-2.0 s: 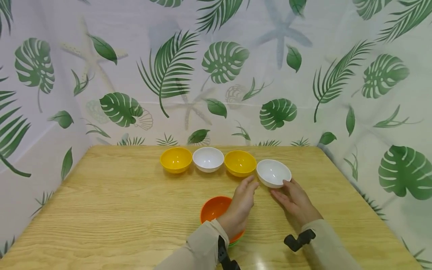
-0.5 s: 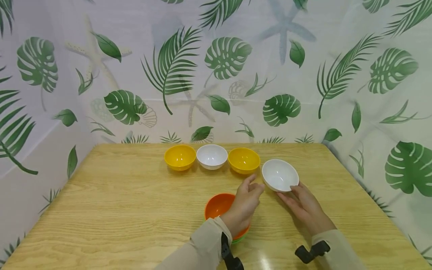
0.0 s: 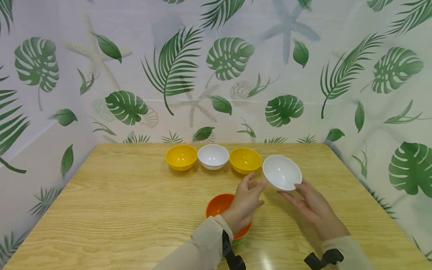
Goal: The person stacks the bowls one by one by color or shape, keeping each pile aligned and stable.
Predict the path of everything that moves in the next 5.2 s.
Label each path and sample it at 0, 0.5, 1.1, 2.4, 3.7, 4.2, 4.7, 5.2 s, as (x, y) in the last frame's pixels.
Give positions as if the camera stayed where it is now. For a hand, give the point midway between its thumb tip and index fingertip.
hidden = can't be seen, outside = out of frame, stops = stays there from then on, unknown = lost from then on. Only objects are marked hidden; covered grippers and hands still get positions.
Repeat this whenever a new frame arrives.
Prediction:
white bowl: (282, 173) (277, 178) (274, 185) (270, 180) (248, 192) (236, 202) (229, 208) (228, 212)
left hand: (263, 172) (259, 166) (259, 171) (252, 171) (235, 183) (228, 190) (223, 197) (222, 202)
right hand: (294, 174) (291, 179) (290, 184) (285, 184) (265, 190) (252, 200) (245, 204) (243, 209)

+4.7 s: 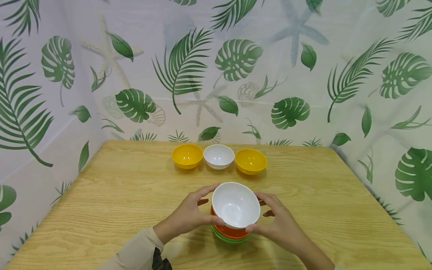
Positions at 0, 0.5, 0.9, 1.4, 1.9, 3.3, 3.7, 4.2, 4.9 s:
left hand: (229, 194) (228, 200) (228, 202) (228, 204) (227, 204) (211, 155) (214, 159) (215, 161) (217, 160)
right hand: (251, 202) (249, 207) (249, 208) (249, 208) (249, 208) (264, 190) (267, 188) (273, 189) (276, 192)

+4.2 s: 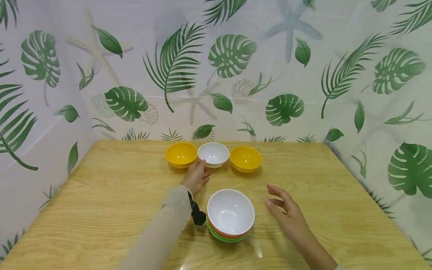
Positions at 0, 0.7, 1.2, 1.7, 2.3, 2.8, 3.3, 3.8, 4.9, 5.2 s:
white bowl: (213, 155) (213, 155) (212, 154) (212, 156) (214, 154) (227, 159) (242, 171) (248, 172) stops
left hand: (210, 159) (212, 158) (211, 158) (212, 159) (212, 157) (221, 156) (233, 164) stops
right hand: (269, 187) (272, 190) (275, 190) (274, 190) (271, 189) (274, 178) (268, 172) (262, 175) stops

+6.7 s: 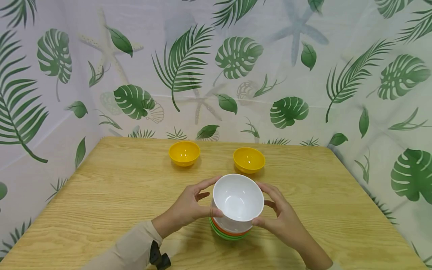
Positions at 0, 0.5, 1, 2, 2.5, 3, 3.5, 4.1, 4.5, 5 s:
white bowl: (238, 198) (236, 204) (234, 207) stops
left hand: (230, 187) (228, 192) (228, 195) (227, 196) (225, 191) (213, 158) (218, 153) (219, 157) (220, 160) (219, 162)
right hand: (256, 195) (253, 200) (252, 204) (251, 202) (255, 198) (268, 177) (277, 166) (282, 154) (278, 157) (267, 165)

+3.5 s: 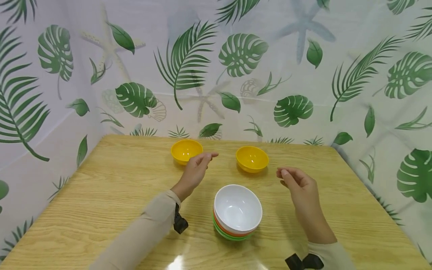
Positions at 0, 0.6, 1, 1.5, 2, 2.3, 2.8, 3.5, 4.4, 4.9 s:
yellow bowl: (252, 159) (252, 159) (252, 159) (252, 159) (252, 159) (253, 159) (254, 159) (254, 159) (247, 157) (236, 161)
left hand: (221, 152) (223, 157) (223, 159) (223, 162) (222, 163) (223, 165) (223, 165) (222, 165) (219, 163) (219, 156)
right hand: (281, 166) (286, 154) (282, 157) (271, 165) (266, 163) (267, 163) (267, 161) (266, 160) (261, 160) (252, 161)

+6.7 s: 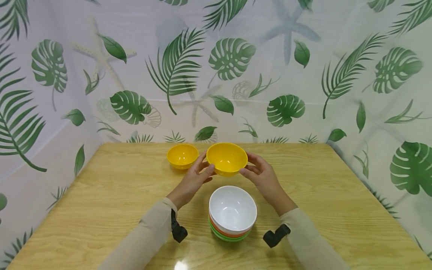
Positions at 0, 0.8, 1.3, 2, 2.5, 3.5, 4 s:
yellow bowl: (227, 159) (234, 158) (236, 164) (239, 179) (237, 190) (233, 205) (234, 205)
left hand: (219, 154) (223, 157) (225, 158) (228, 171) (228, 182) (226, 194) (226, 195)
right hand: (245, 159) (252, 159) (255, 164) (258, 175) (256, 187) (251, 202) (250, 202)

